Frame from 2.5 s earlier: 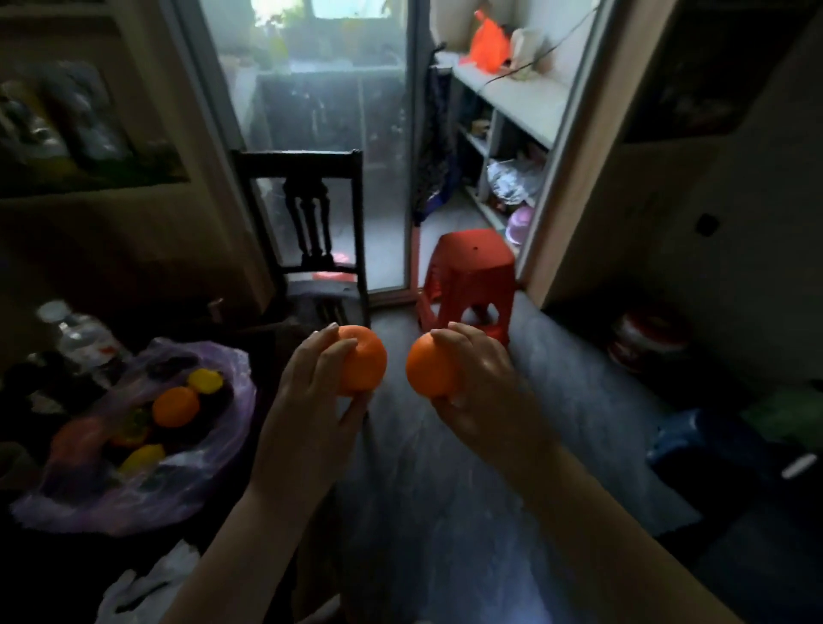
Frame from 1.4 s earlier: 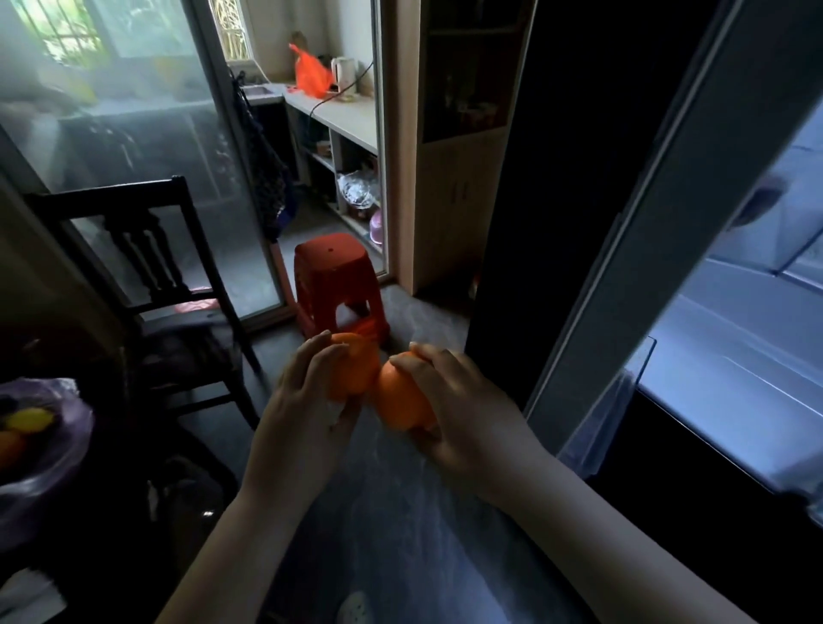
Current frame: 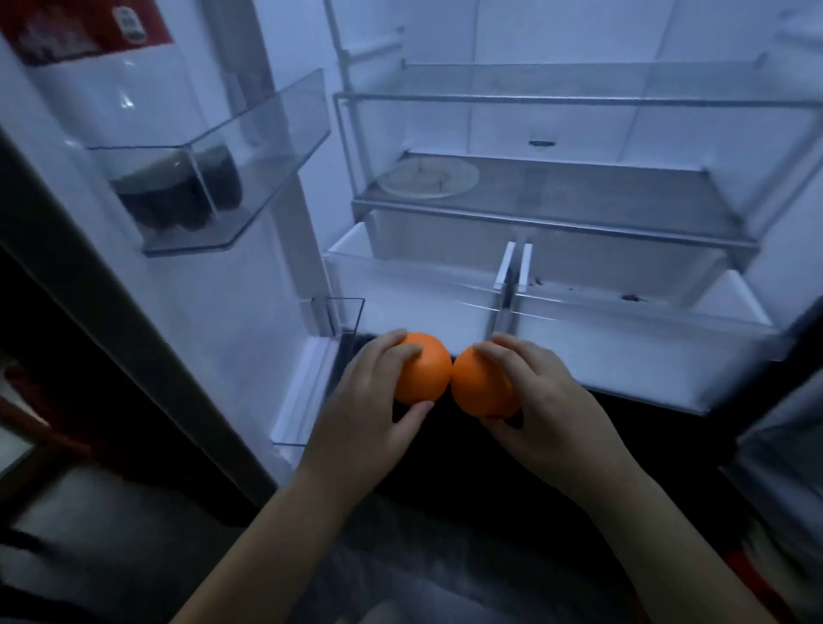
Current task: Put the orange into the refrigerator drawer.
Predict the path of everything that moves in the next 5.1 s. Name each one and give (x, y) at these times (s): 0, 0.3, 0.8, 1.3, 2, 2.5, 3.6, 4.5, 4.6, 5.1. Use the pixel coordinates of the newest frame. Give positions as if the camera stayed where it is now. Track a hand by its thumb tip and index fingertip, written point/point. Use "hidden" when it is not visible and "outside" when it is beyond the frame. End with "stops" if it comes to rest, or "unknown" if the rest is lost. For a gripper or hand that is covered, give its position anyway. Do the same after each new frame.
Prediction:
orange: (418, 368) (494, 323) (495, 246) (443, 242) (418, 243) (419, 244) (431, 283) (423, 296) stops
orange: (485, 382) (554, 352) (544, 270) (486, 252) (458, 255) (455, 252) (454, 293) (465, 298) stops
left hand: (427, 407)/(418, 349) (495, 355)/(498, 306) (498, 270)/(500, 233) (448, 264)/(445, 231) (423, 262)/(416, 233) (419, 260)/(419, 224) (420, 291)/(437, 269) (441, 268)/(442, 249) (443, 254)/(444, 238) (438, 246)/(415, 229)
right hand: (483, 419)/(477, 348) (549, 387)/(556, 319) (536, 294)/(542, 243) (483, 272)/(485, 229) (453, 273)/(455, 232) (451, 265)/(450, 228) (460, 299)/(458, 275) (443, 274)/(446, 252) (441, 253)/(445, 236) (462, 260)/(461, 237)

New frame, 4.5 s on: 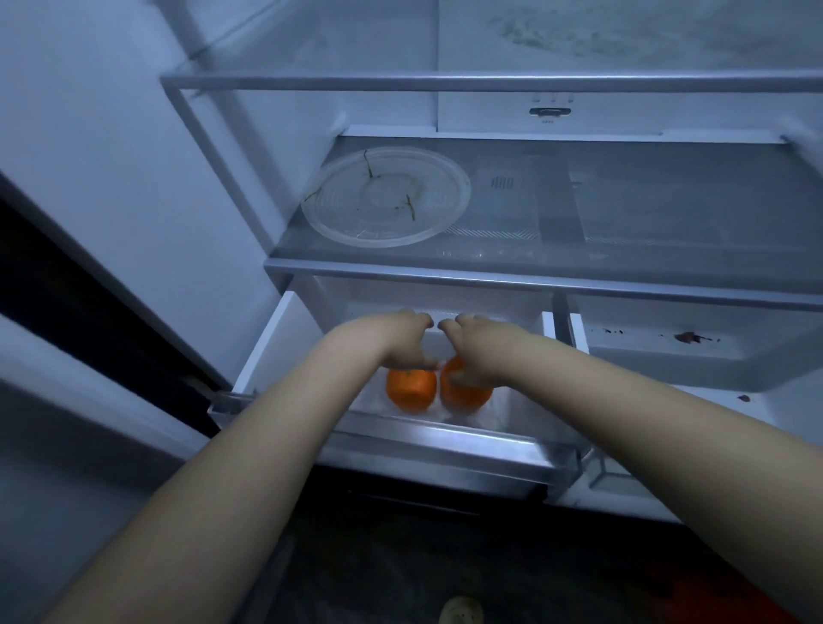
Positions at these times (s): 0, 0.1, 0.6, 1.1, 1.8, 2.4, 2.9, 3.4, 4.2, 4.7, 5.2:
left hand: (441, 361)/(432, 314) (447, 351)/(438, 309) (498, 514)/(422, 422) outside unknown
right hand: (445, 369)/(441, 321) (444, 351)/(441, 309) (535, 483)/(519, 417) outside unknown

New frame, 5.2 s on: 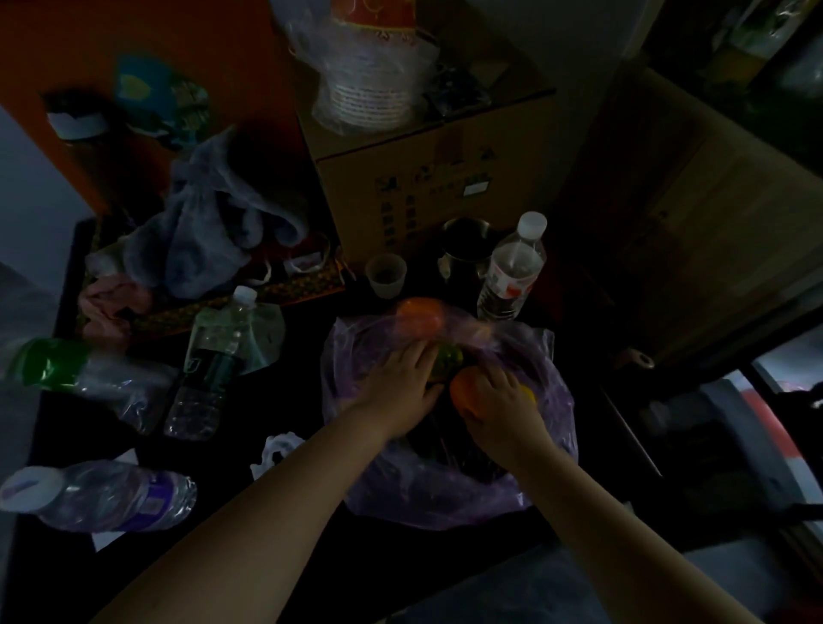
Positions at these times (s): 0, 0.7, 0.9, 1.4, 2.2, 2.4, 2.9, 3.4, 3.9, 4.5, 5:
orange: (419, 319) (426, 303) (426, 308) (405, 321) (405, 327) (398, 331) (394, 372) (466, 471) outside hidden hidden
orange: (473, 391) (469, 391) (466, 390) (466, 390) (467, 399) (465, 399) (480, 394) (619, 533) outside hidden hidden
left hand: (442, 380)/(435, 337) (431, 320)/(428, 282) (439, 324)/(427, 285) (412, 334)/(410, 288) (405, 344)/(401, 296) (404, 352)/(395, 293) (407, 414)/(389, 317) (468, 558)/(475, 404) outside unknown
right hand: (464, 404)/(467, 365) (460, 400)/(462, 373) (467, 400)/(460, 368) (471, 414)/(457, 363) (463, 435)/(453, 369) (462, 428)/(452, 372) (457, 435)/(480, 345) (554, 594)/(669, 484) unknown

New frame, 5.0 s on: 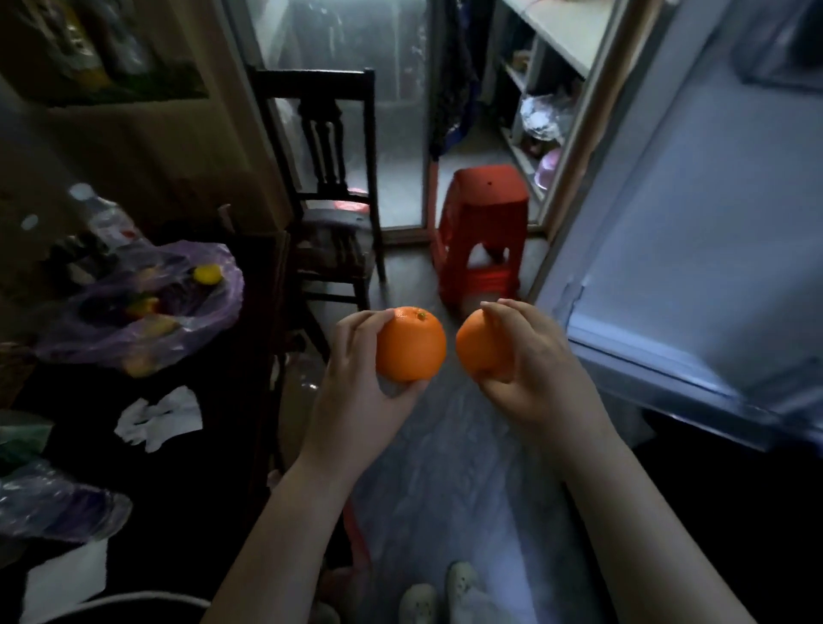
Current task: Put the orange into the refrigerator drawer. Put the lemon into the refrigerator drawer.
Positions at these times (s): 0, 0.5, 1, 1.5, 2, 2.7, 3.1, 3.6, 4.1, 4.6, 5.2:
orange: (410, 345) (725, 411) outside outside outside outside outside outside outside outside hidden
orange: (489, 345) outside outside outside outside outside outside outside outside outside hidden
left hand: (423, 386)/(391, 315) (713, 466)/(723, 366) outside outside outside outside outside outside outside outside (504, 506)/(455, 431)
right hand: (477, 372)/(484, 304) (793, 478)/outside outside outside outside outside outside outside outside outside (600, 499)/(588, 409)

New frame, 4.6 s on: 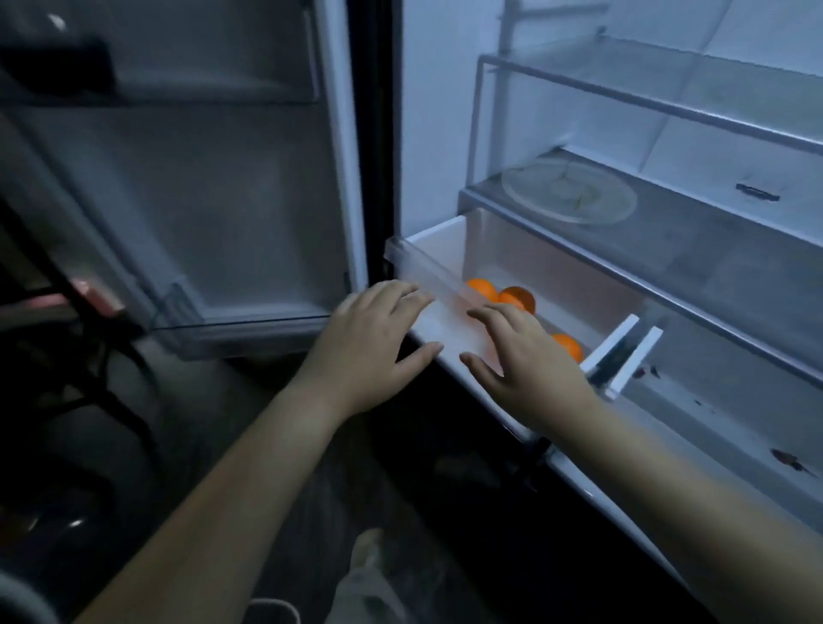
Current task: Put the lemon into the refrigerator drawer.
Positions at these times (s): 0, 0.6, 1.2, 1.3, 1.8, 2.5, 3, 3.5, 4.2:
left hand: (435, 342)/(425, 300) outside outside outside outside outside outside outside outside
right hand: (462, 355)/(470, 312) (23, 438)/(17, 375) outside outside outside outside outside outside outside

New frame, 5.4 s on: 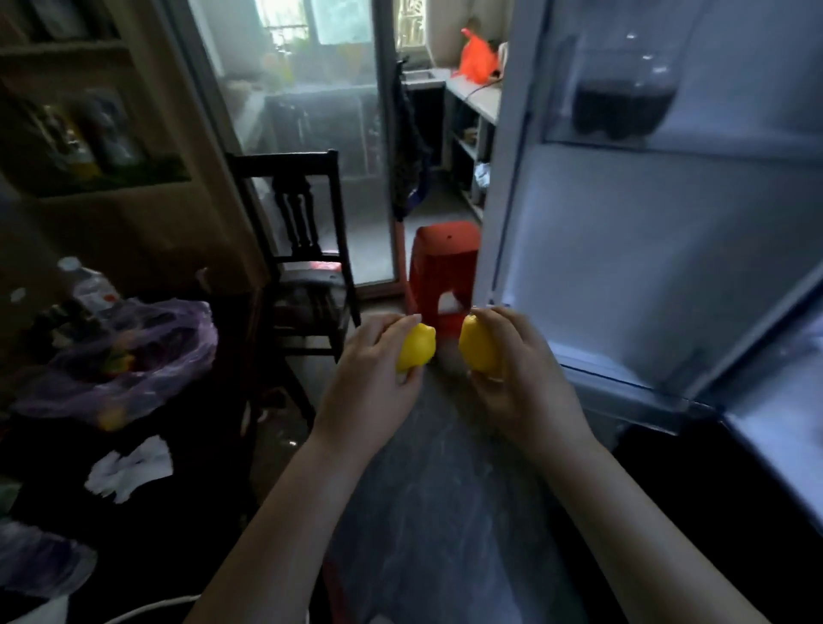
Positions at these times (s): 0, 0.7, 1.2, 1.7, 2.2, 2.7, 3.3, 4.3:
yellow lemon: (413, 346) outside outside outside outside outside outside hidden
yellow lemon: (480, 344) outside outside outside outside outside outside outside
left hand: (417, 368)/(415, 317) outside outside outside outside outside outside outside
right hand: (466, 371)/(474, 306) outside unknown

